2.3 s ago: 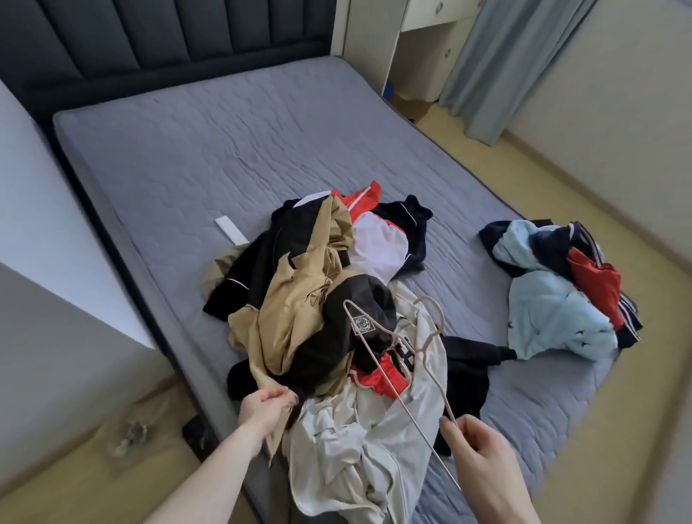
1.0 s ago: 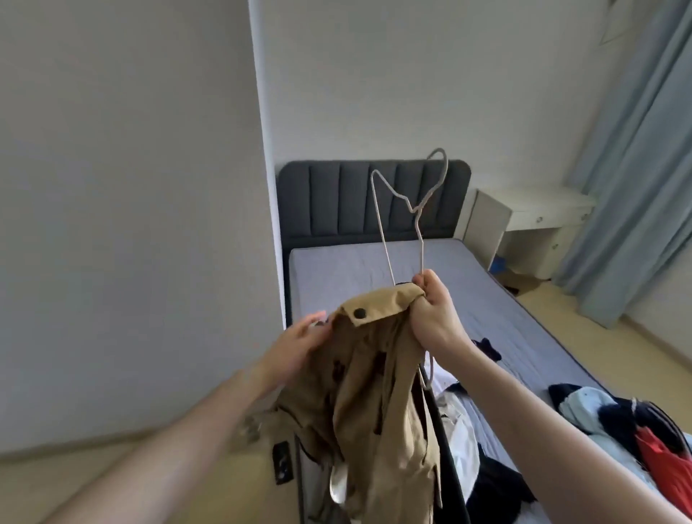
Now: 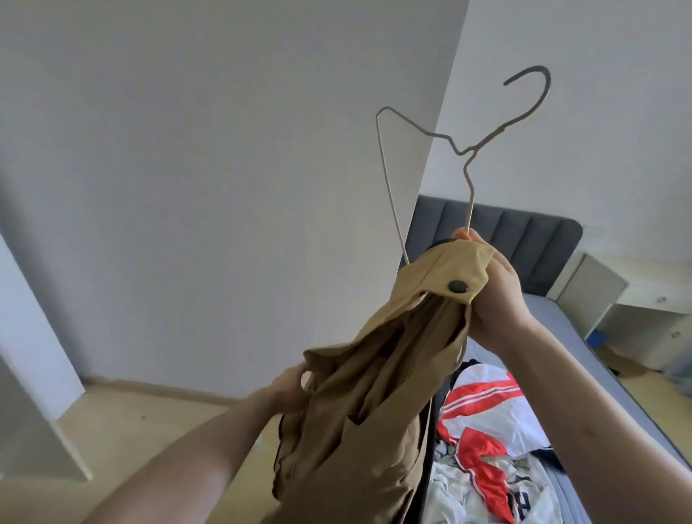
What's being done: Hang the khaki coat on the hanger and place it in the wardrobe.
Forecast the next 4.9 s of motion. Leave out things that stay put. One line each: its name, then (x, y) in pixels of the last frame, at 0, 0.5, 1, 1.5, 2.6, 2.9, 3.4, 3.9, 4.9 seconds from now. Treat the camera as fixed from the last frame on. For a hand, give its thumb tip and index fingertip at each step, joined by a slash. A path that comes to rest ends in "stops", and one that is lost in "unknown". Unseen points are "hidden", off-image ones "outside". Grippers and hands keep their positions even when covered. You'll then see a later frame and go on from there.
khaki and black coat: (373, 400) (292, 424) (201, 449) (172, 468) outside outside (64, 489) (151, 418) (72, 435)
rose-gold wire hanger: (438, 194) (355, 233) (353, 309) (314, 313) (174, 389) (148, 392) (222, 363) (253, 337) (222, 309)
left hand: (322, 395)/(315, 363) (204, 408)/(182, 395) (113, 369)/(102, 368) (87, 307)/(61, 331) (6, 286)/outside (21, 255)/outside (52, 304)/(58, 316) (63, 393)/(74, 403) (123, 257)/(93, 263)
right hand: (453, 236)/(458, 252) (389, 290)/(377, 300) (370, 365)/(367, 367) (339, 380)/(346, 371) (245, 388)/(258, 420) (216, 392)/(230, 423) (265, 377)/(254, 412) (281, 358)/(286, 402) (322, 370)/(303, 374)

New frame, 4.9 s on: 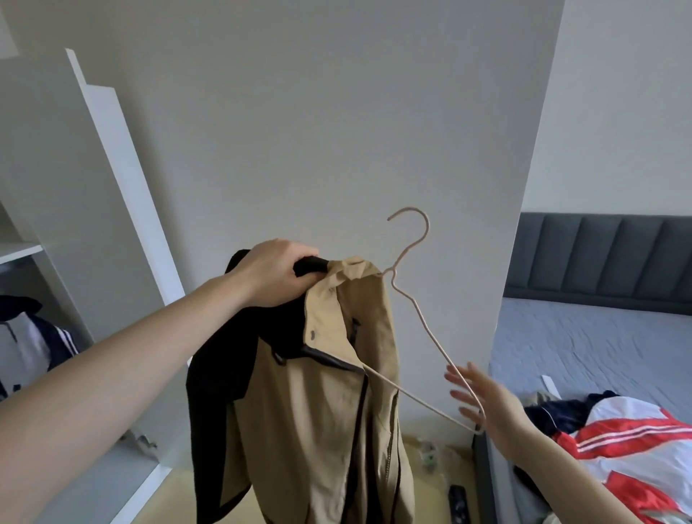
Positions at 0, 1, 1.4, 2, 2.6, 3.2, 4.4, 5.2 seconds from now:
khaki and black coat: (303, 394) (307, 404) (302, 402) (307, 392) (252, 359) (171, 325) outside outside
rose-gold wire hanger: (389, 308) (312, 324) (294, 275) (315, 264) (248, 275) (145, 279) outside hidden
left hand: (325, 271)/(304, 277) (232, 304)/(225, 314) (238, 296)/(244, 310) (260, 280)/(248, 300) (205, 296)/(209, 308) (115, 316)/(122, 308) outside outside
right hand: (463, 368)/(444, 372) (434, 284)/(435, 293) (337, 326)/(352, 332) (379, 312)/(371, 304) (323, 309)/(337, 319) (218, 306)/(227, 313) (39, 330)/(31, 334) (14, 312)/(8, 317)

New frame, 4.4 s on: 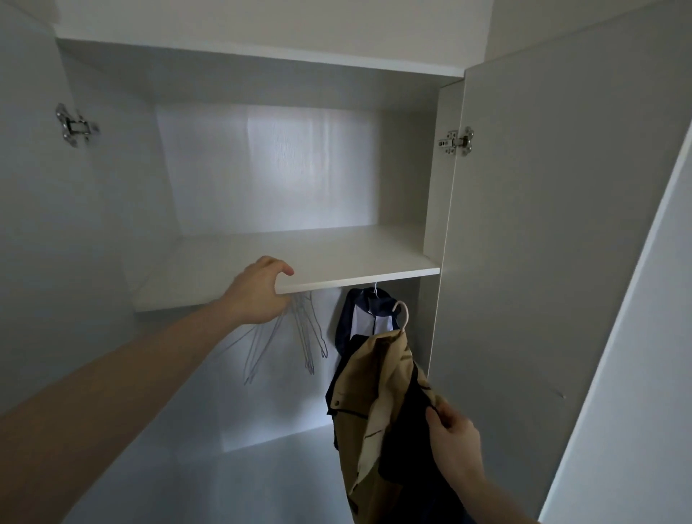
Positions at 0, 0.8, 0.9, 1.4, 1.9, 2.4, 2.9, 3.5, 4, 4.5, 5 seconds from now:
khaki and black coat: (384, 432) (380, 342) (382, 344) (374, 347) (371, 345) (374, 349) (362, 350) (365, 323) stops
white wire hanger: hidden hidden hidden (325, 319) (325, 319) (325, 319) (325, 319) (325, 319) (324, 311) (329, 311) (354, 326)
left hand: (287, 299)/(290, 274) (301, 271)/(287, 265) stops
right hand: (430, 410)/(420, 407) (396, 332)/(391, 337) (394, 327)/(388, 330) (382, 307)/(377, 303) (377, 301)/(374, 297) (384, 314)/(387, 319) (376, 322)/(379, 324) (333, 334)/(335, 335) (326, 333)/(324, 329) (333, 333)/(331, 332) (376, 378)/(372, 380)

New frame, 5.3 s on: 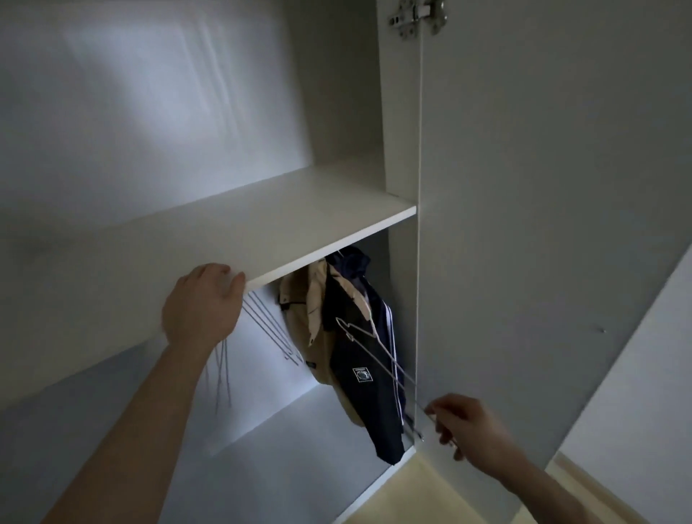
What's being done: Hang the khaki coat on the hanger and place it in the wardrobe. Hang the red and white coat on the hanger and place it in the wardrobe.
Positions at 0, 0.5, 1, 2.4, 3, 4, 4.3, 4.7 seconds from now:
white wire hanger: (381, 365) outside hidden hidden hidden hidden hidden hidden
left hand: (237, 273)/(226, 271) (488, 474)/(484, 412) unknown
right hand: (438, 413)/(429, 422) outside unknown

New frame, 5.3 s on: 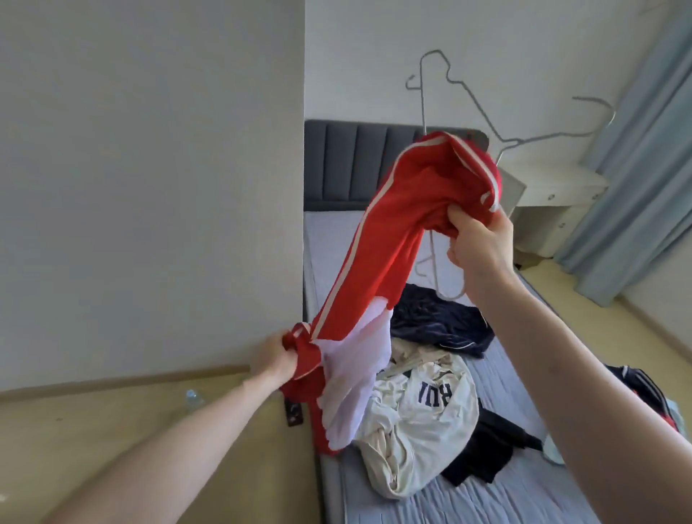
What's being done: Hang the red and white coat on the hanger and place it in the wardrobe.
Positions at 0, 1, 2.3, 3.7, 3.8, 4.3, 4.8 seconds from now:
white wire hanger: (465, 135) (283, 363) (293, 374) (323, 308) (328, 322) (272, 330) (222, 355)
red and white jacket: (362, 303) (205, 400) (206, 413) (256, 432) (250, 429) (132, 425) (141, 407)
left hand: (302, 338)/(302, 345) (236, 300)/(238, 302) (213, 277)/(200, 304) (173, 342)/(184, 346) (176, 321)/(182, 330) (151, 291)/(140, 302) (135, 260)/(124, 275)
right hand: (454, 209)/(458, 205) (244, 399)/(273, 395) (266, 421)/(289, 408) (305, 351)/(336, 352) (310, 353)/(345, 362) (326, 341)/(301, 350) (270, 360)/(257, 389)

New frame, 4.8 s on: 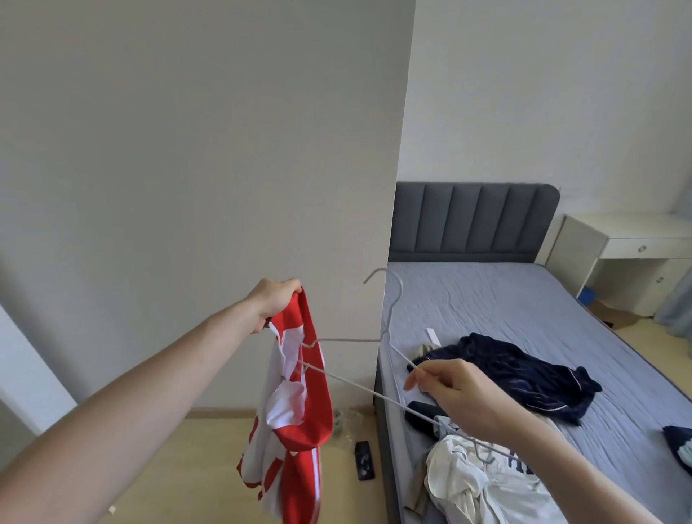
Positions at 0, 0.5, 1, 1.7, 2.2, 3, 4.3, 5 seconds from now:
white wire hanger: (378, 362) (377, 349) (416, 326) (424, 280) (397, 269) (393, 253) (374, 254) (367, 262)
red and white jacket: (289, 411) (354, 396) (366, 354) (341, 368) (351, 353) (353, 354) (353, 360) (341, 364)
left hand: (300, 289)/(294, 300) (366, 271)/(367, 299) (403, 292)/(396, 268) (352, 239)/(346, 257) (321, 244)/(315, 261) (327, 239)/(316, 266) (325, 268)/(327, 286) (324, 287)/(338, 293)
right hand: (417, 369)/(408, 392) (403, 364)/(388, 382) (446, 345)/(434, 369) (464, 367)/(467, 373) (477, 335)/(470, 331) (505, 327)/(519, 323) (439, 336)/(469, 325) (349, 317)/(349, 319)

